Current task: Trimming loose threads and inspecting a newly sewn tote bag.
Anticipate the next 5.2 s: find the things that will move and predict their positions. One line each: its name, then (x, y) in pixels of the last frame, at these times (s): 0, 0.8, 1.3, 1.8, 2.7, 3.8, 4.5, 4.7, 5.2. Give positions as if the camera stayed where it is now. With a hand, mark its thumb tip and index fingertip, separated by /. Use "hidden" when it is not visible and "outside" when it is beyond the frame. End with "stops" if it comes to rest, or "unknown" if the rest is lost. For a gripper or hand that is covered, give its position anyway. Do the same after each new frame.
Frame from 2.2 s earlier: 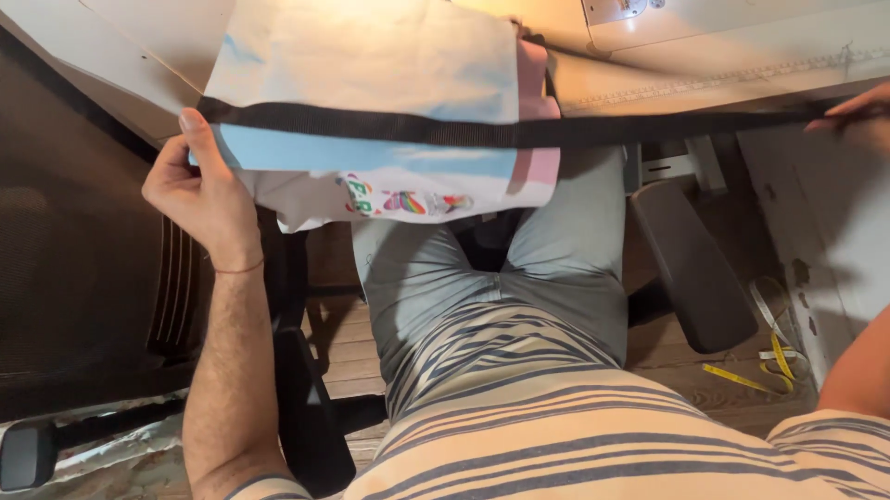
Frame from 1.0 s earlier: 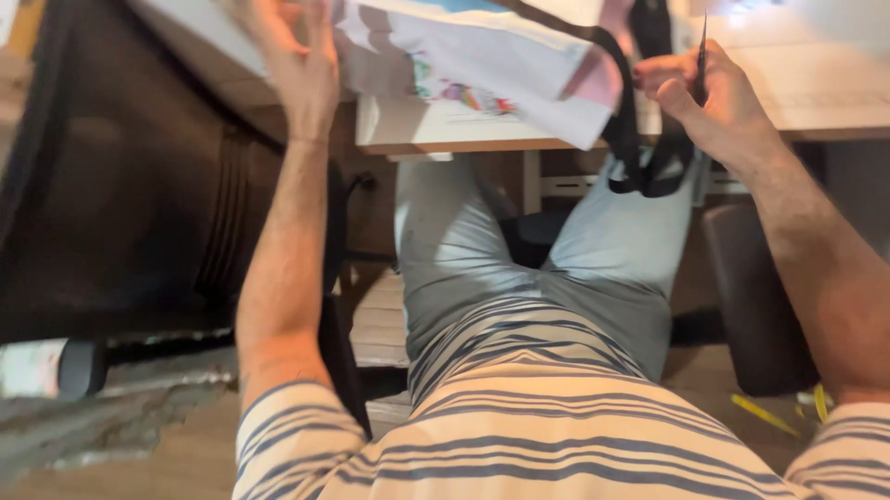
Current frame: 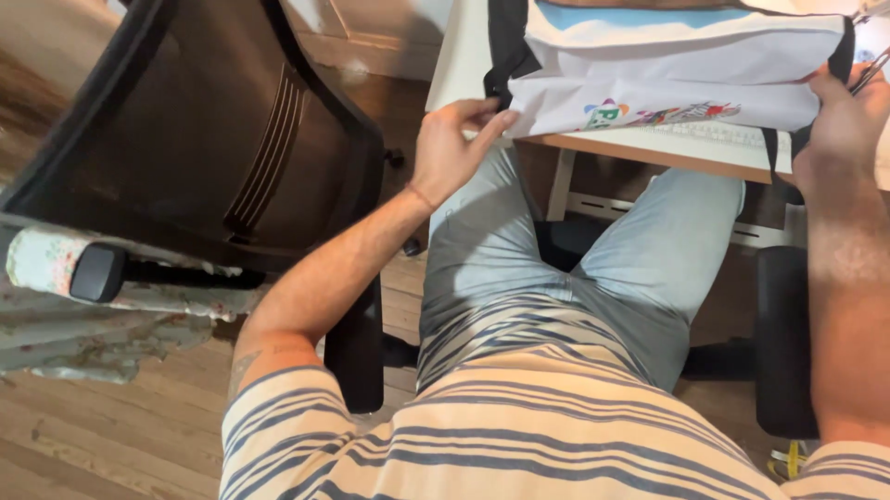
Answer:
pink, blue and white tote bag with black straps: (674, 67) (699, 61) (681, 58) (686, 47) (658, 156) (626, 218) (634, 236) (638, 237) (643, 240)
black thread snips: (868, 75) outside outside outside (671, 61) (664, 201) (665, 192) (664, 193) (662, 200)
left hand: (513, 113)/(494, 105) (580, 86)/(550, 67) (540, 57)/(532, 62) (529, 47)/(513, 88) (560, 56)/(584, 35) (533, 161)/(535, 162) (547, 263)/(508, 243) (553, 247)/(535, 203) (567, 253)/(560, 250)
right hand: (815, 69)/(822, 54) (829, 100)/(873, 83) outside/(856, 43) (862, 42)/outside (641, 58)/(653, 56) (614, 253)/(664, 230) (599, 233)/(648, 232) stops

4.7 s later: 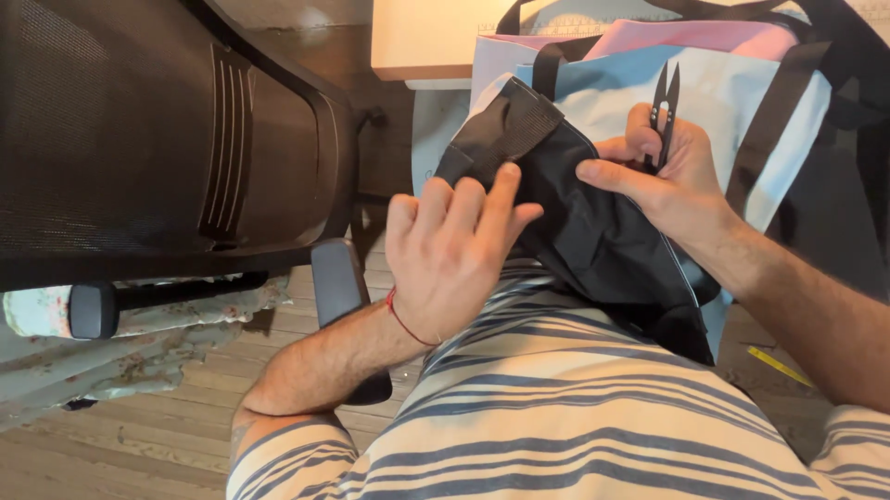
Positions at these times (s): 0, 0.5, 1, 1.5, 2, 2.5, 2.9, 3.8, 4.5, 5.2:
pink, blue and white tote bag with black straps: (640, 174) (645, 176) (647, 168) (654, 165) (654, 165) (635, 172) (622, 171) (604, 180) stops
black thread snips: (662, 118) (661, 126) (665, 137) (679, 144) (678, 154) (682, 180) (637, 262) (669, 231) (611, 261) (606, 252)
left hand: (539, 210)/(510, 167) (554, 215)/(545, 213) unknown
right hand: (594, 172)/(647, 164) (593, 173)/(647, 164) (597, 182)/(653, 175) (606, 188)/(664, 186) (607, 196)/(666, 196) (617, 233)/(677, 215) (635, 259)/(661, 252) (630, 251)/(661, 250) (589, 277)/(636, 278) (580, 266)/(628, 272)

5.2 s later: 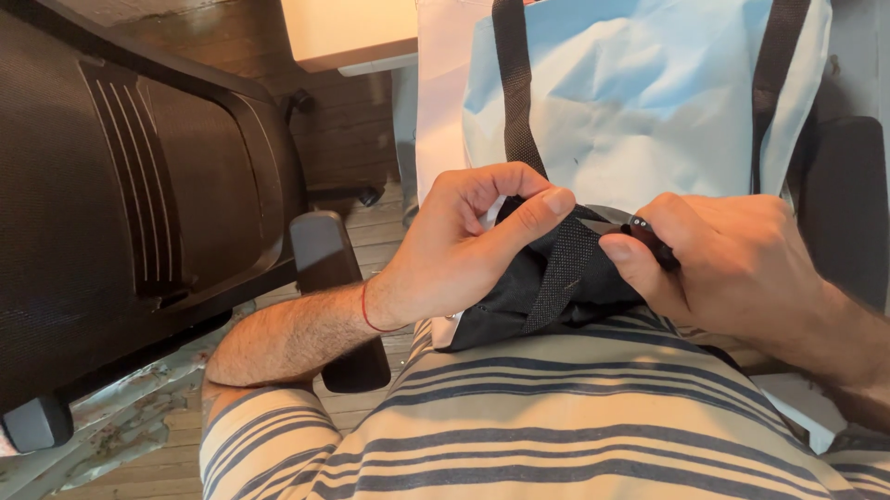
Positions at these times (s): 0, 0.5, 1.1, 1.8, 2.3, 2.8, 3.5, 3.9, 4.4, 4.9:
pink, blue and white tote bag with black straps: (619, 146) (623, 143) (648, 142) (645, 143) (647, 147) (640, 149) (634, 148) (644, 150) (659, 150) (652, 145)
black thread snips: (633, 226) (690, 199) (656, 239) (656, 358) (640, 382) (676, 182) (684, 216) (689, 235) (652, 302) (673, 269)
loose black thread: hidden hidden (598, 245) hidden hidden (580, 219) (593, 233) hidden hidden hidden
left hand: (559, 203)/(566, 224) (555, 209)/(562, 222) (551, 268)/(538, 259) (544, 256)/(531, 253) (570, 263)/(604, 250) (570, 240)/(563, 222) (583, 250)/(571, 236) (193, 54)/(152, 17) (534, 253)/(558, 246) (557, 256)/(568, 258)
right hand: (608, 250)/(661, 243) (658, 217)/(681, 203) (668, 246)/(671, 249) (609, 305)/(603, 281) (606, 320)/(593, 290) (694, 210)/(683, 198) (628, 277)/(661, 260) (647, 288)/(658, 234) (610, 279)/(607, 246) (647, 286)/(674, 263)

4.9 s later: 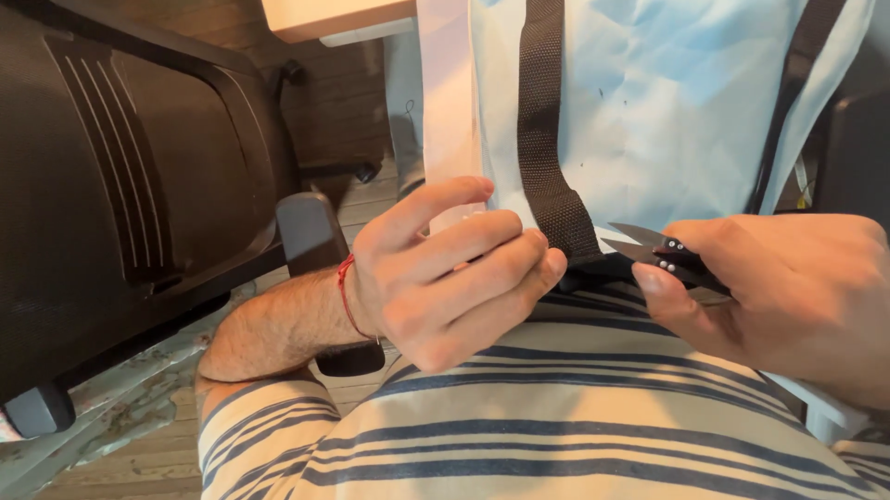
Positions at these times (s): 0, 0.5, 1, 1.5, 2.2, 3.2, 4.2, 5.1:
pink, blue and white tote bag with black straps: (640, 125) (627, 127) (619, 127) (617, 130) (661, 102) (653, 143) outside outside
black thread snips: (667, 256) (647, 272) (651, 271) (725, 232) hidden hidden hidden outside
left hand: (539, 250)/(551, 253) (541, 246)/(543, 257) (542, 238)/(533, 260) (539, 238)/(533, 255) (532, 287)/(519, 301) (562, 330)/(566, 336) outside outside
right hand: (640, 274)/(669, 248) (624, 295)/(670, 277) (618, 294)/(669, 274) (666, 261)/(698, 242) outside (673, 13)/(637, 38) outside outside

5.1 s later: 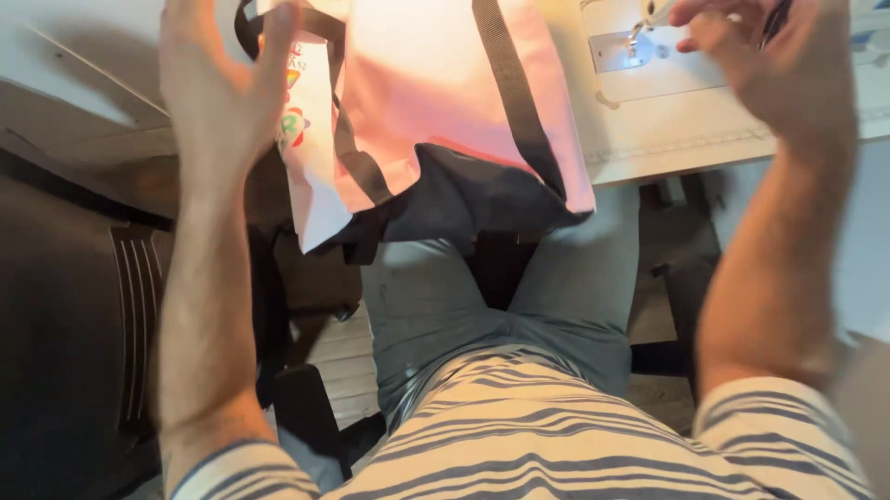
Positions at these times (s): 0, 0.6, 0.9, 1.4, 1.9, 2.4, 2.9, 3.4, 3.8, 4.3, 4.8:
pink, blue and white tote bag with black straps: (431, 125) (426, 132) (410, 142) (390, 142) (371, 127) (401, 103) (430, 117) (464, 161) (473, 152) (487, 141) (469, 109)
black thread snips: (773, 21) (627, 219) (578, 251) (570, 263) hidden hidden hidden hidden hidden (688, 123) hidden
left hand: (297, 34)/(250, 11) (271, 234)/(269, 236) (287, 247)/(284, 254) (328, 279)/(295, 257) (454, 258)/(465, 215) (274, 207)/(225, 235) (276, 203)/(279, 228) (308, 275)/(301, 300) (352, 242)/(314, 223) (299, 221)/(301, 214) (357, 248)/(335, 237)
right hand: (700, 41)/(719, 29) (587, 140)/(625, 170) (577, 178)/(593, 209) (564, 194)/(581, 219) (587, 104)/(633, 104) outside unknown

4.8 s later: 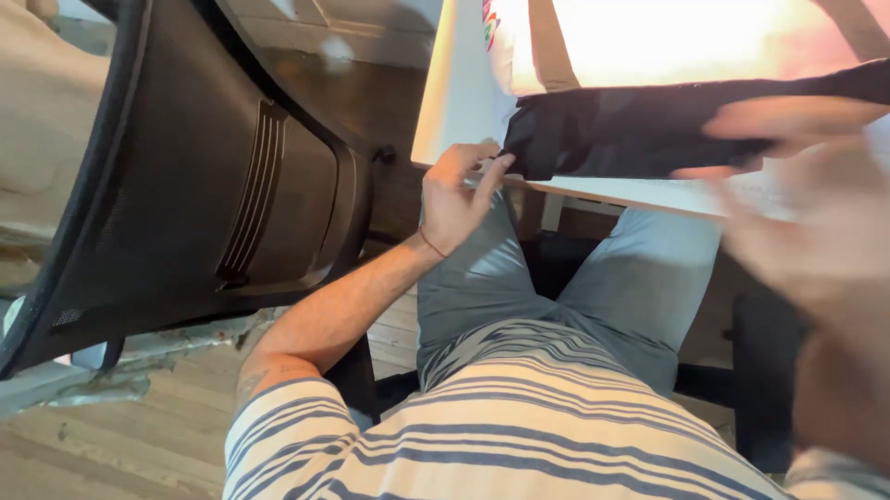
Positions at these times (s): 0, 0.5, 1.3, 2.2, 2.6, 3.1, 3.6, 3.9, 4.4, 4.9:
pink, blue and white tote bag with black straps: (681, 76) (670, 66) (689, 98) (657, 109) (637, 106) (636, 129) (737, 186) (757, 212) (717, 172) (709, 171)
left hand: (508, 164)/(496, 147) (506, 166)/(499, 159) (504, 149)/(494, 137) (766, 149)/(759, 140) (742, 135)/(798, 92) (797, 150)/(800, 133) (841, 202)/(861, 190) (744, 231)/(744, 214) (746, 261)/(804, 226) (701, 261)/(721, 236)
right hand: (715, 209)/(758, 194) (535, 116)/(554, 70) (836, 125)/(857, 120) (706, 240)/(731, 226) (704, 234)/(724, 220) (714, 233)/(753, 218) (819, 237)/(824, 248) (813, 289)/(859, 293) (802, 275)/(882, 261) (850, 274)/(849, 265)

